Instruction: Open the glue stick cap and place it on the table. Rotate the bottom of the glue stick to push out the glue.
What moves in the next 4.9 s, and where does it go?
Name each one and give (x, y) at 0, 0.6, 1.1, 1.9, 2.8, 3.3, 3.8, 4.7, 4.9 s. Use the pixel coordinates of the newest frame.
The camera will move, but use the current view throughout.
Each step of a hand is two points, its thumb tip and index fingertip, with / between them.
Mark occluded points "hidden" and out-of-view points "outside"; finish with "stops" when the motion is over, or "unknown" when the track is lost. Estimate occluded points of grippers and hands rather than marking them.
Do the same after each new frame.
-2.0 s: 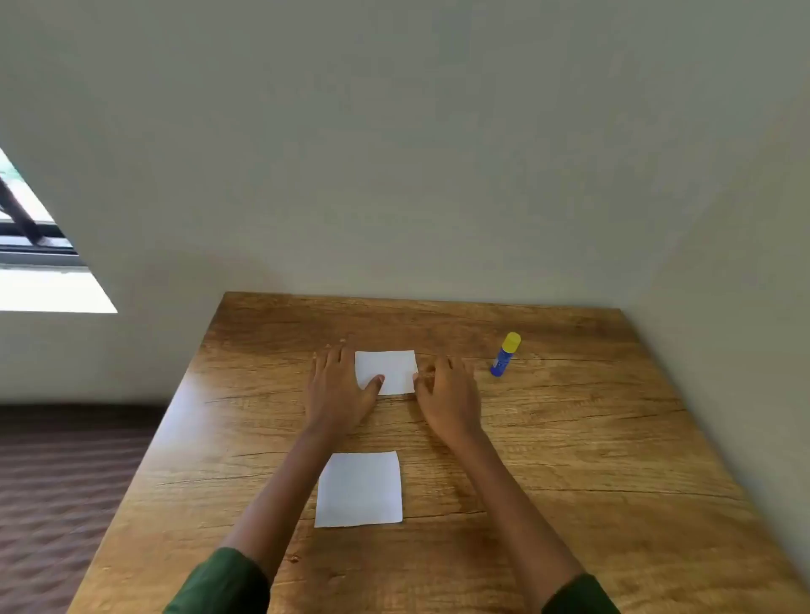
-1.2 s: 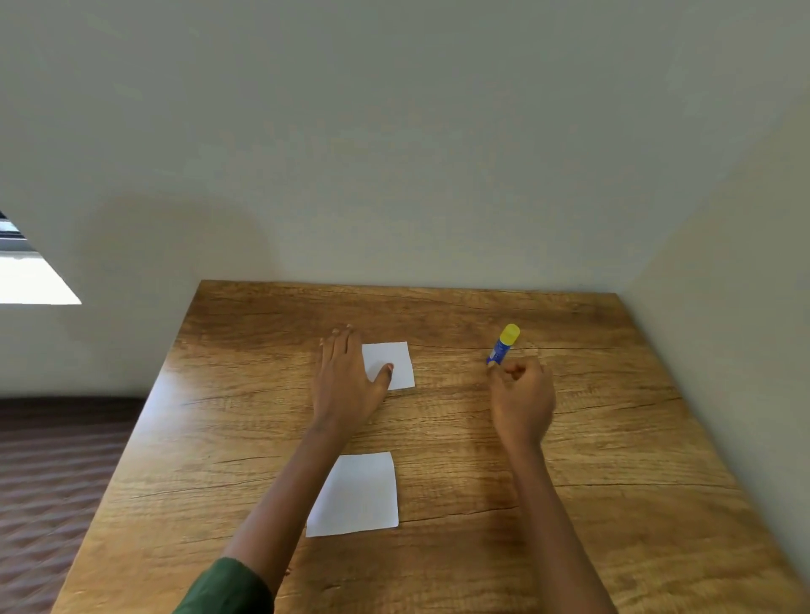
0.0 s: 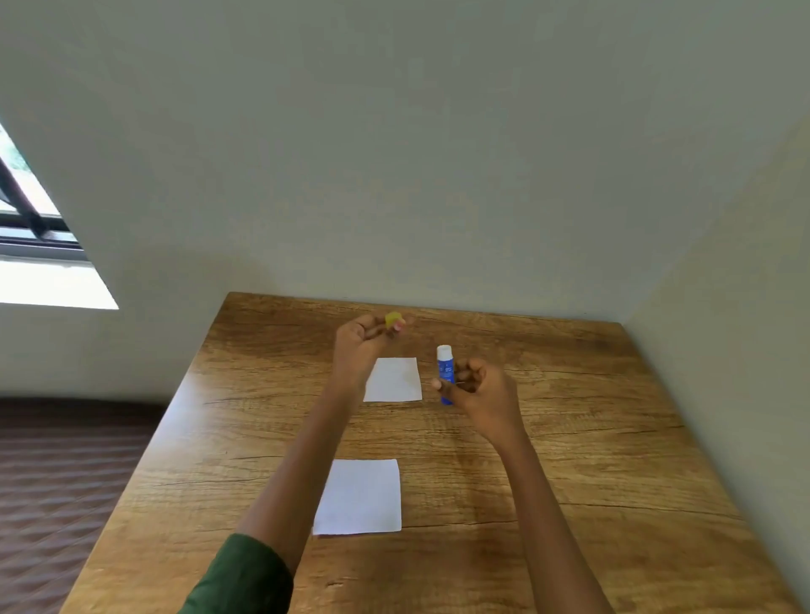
blue glue stick: (447, 375) (451, 368) (439, 364) (433, 360) (435, 349) (436, 346) stops
yellow glue cap: (394, 320) (329, 370) stops
left hand: (406, 327)/(406, 319) (339, 369)/(329, 366) (433, 355)/(429, 337) (436, 350)/(439, 344) (435, 342)/(436, 331) (435, 337)/(438, 328) stops
right hand: (432, 380)/(446, 368) (439, 373)/(449, 359) (429, 369)/(433, 354) (437, 381)/(422, 383) (437, 372)/(439, 365) (437, 368)/(444, 359) (429, 371)/(446, 356) (442, 364)/(437, 359) (429, 368)/(444, 351)

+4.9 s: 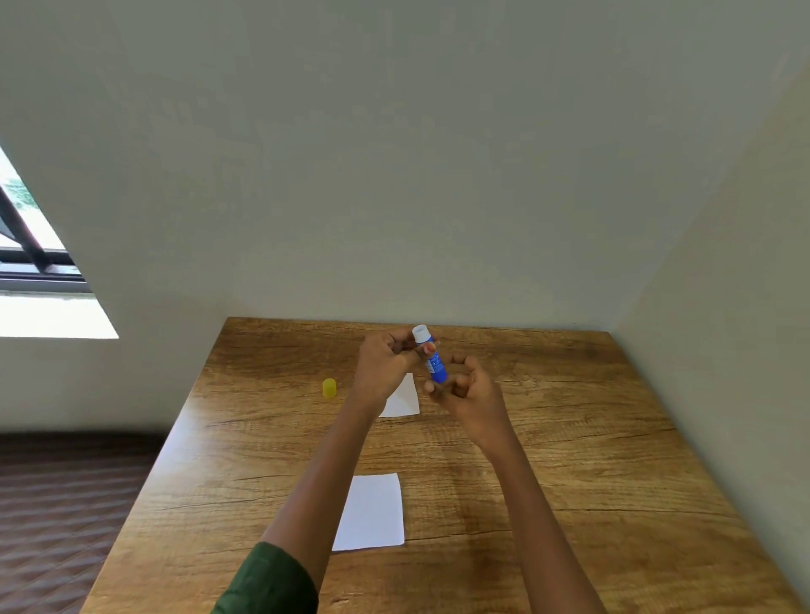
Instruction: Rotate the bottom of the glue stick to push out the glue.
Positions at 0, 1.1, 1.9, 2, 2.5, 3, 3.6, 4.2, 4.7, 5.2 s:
right hand: (424, 381)/(438, 364) (425, 379)/(433, 362) (434, 372)/(437, 365) (438, 371)/(431, 372) (430, 371)/(439, 369) (431, 372)/(447, 359) (430, 371)/(448, 360) (428, 373)/(442, 364) (439, 365)/(431, 361) (442, 365)/(429, 368)

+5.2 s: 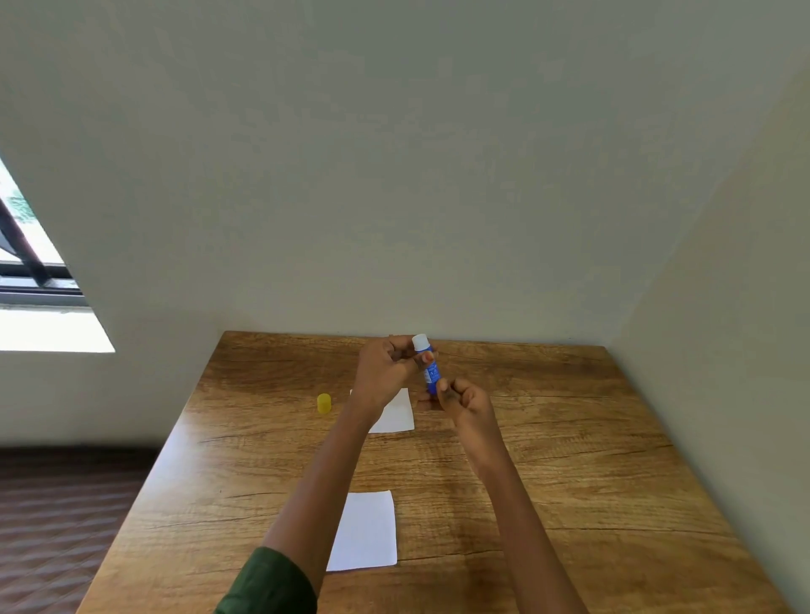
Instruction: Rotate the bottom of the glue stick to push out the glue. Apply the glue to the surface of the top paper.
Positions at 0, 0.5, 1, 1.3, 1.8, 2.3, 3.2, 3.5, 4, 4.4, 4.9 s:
blue glue stick: (428, 363) (431, 369) (431, 367) (433, 369) (438, 371) (477, 373) (474, 382) (460, 394) (456, 388) (463, 390) (422, 416)
white paper square: (392, 413) (392, 413) (392, 413) (392, 413) (392, 413) (391, 408) (407, 424) (419, 428) (417, 426) (419, 436) (410, 437)
left hand: (429, 355)/(429, 344) (429, 360)/(434, 350) (431, 356)/(434, 348) (434, 360)/(436, 353) (440, 368)/(442, 355) (399, 410)/(396, 378) (438, 433)/(424, 405) (410, 414)/(409, 391) (405, 433)/(396, 405) (406, 433)/(390, 405) (398, 445)/(385, 410)
right hand: (436, 381)/(423, 383) (440, 385)/(420, 392) (443, 379)/(417, 390) (427, 389)/(423, 385) (431, 389)/(430, 379) (473, 385)/(474, 374) (474, 392)/(471, 383) (459, 401)/(462, 392) (458, 393)/(456, 388) (464, 396)/(463, 390) (416, 421)/(419, 413)

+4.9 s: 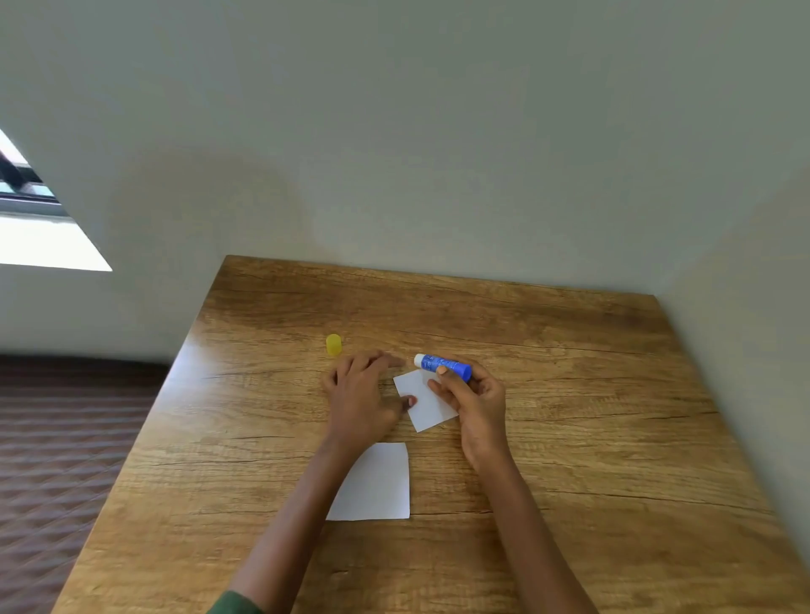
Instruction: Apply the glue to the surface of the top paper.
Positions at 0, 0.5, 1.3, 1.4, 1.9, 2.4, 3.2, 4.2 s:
blue glue stick: (443, 367) (423, 376) (445, 369) (452, 367) (474, 361) (481, 366) (497, 392) (464, 420)
left hand: (414, 395)/(402, 356) (414, 395)/(400, 356) (413, 395)/(398, 353) (413, 396)/(401, 353) (402, 397)/(429, 382) stops
right hand: (436, 372)/(440, 363) (418, 374)/(421, 381) (443, 366)/(447, 377) (450, 364)/(451, 373) (470, 359)/(474, 370) (479, 364)/(482, 375) (494, 388)/(497, 394) (464, 418)/(465, 413)

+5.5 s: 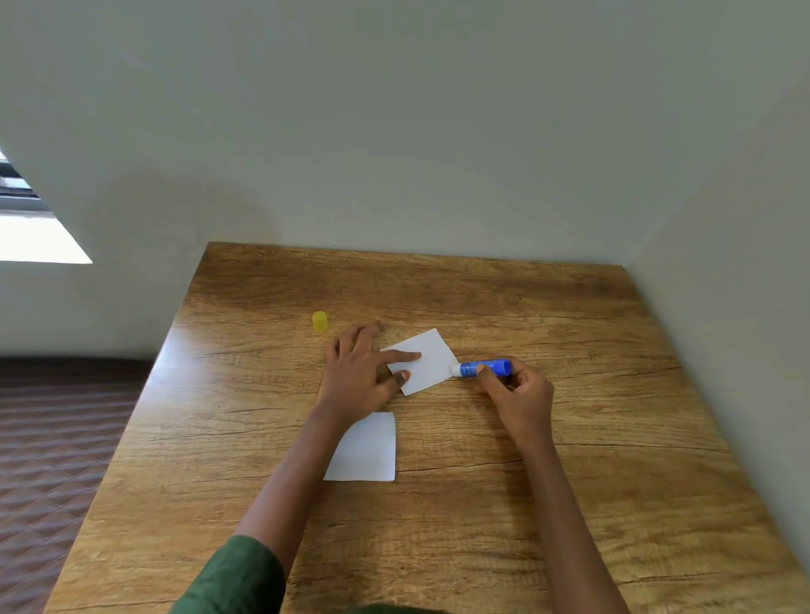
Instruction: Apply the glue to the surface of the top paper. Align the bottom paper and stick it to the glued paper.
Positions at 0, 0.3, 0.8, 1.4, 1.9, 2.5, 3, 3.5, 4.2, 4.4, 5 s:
blue glue stick: (482, 368) (492, 367) (499, 363) (422, 344) (406, 343) (418, 357) (428, 369) (447, 365) (524, 327) (513, 327) (512, 329)
left hand: (407, 370)/(414, 352) (413, 380)/(414, 353) (411, 345)/(414, 347) (403, 341)/(434, 305) (392, 338)/(430, 308) (401, 343)/(428, 308) (400, 344)/(429, 308) (401, 343)/(429, 310) (407, 345)/(414, 317) (401, 356)/(408, 333) (398, 350)/(404, 331)
right hand: (478, 367)/(482, 373) (491, 363)/(492, 365) (500, 358)/(500, 358) (415, 347)/(418, 348) (401, 348)/(403, 345) (411, 361)/(410, 355) (422, 373)/(421, 372) (448, 365)/(446, 360) (513, 337)/(522, 324) (506, 339)/(512, 324) (511, 347)/(541, 326)

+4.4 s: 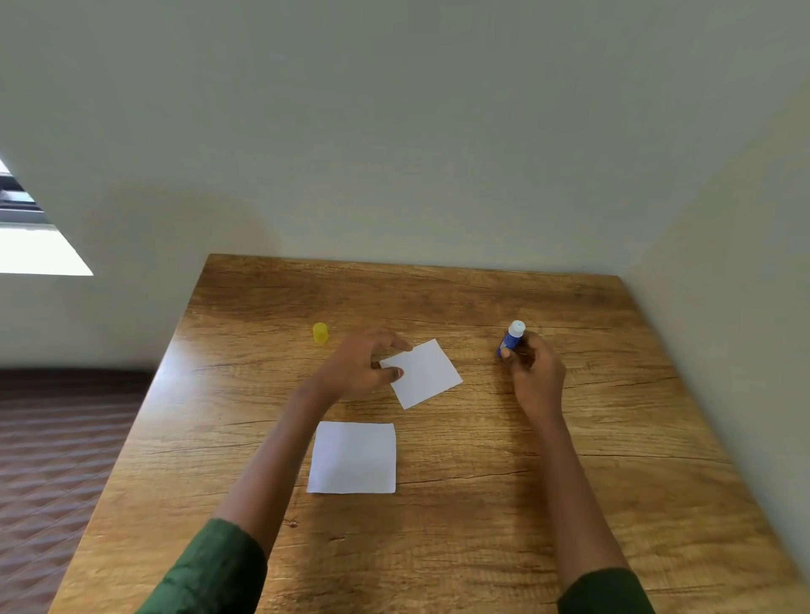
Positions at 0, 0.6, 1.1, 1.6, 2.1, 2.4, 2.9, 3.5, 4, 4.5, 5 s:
white paper square: (423, 373) (423, 373) (423, 373) (423, 373) (423, 373) (423, 373) (417, 374) (416, 374) (434, 350) (402, 341) (392, 340)
left hand: (400, 368)/(407, 344) (397, 362)/(403, 342) (406, 382)/(403, 338) (409, 383)/(404, 337) (409, 383)/(404, 336) (409, 383)/(405, 336) (408, 382)/(405, 336) (409, 383)/(404, 337) (402, 338)/(404, 329) (394, 337)/(396, 329) (384, 336)/(386, 327)
right hand: (504, 350)/(510, 334) (510, 358)/(538, 337) (437, 372)/(463, 355) (434, 368)/(468, 349) (438, 373)/(477, 345) (463, 372)/(483, 342) (461, 375)/(486, 341) (445, 353)/(452, 378) (452, 346)/(457, 349) (414, 360)/(422, 364) (365, 449)/(385, 436)

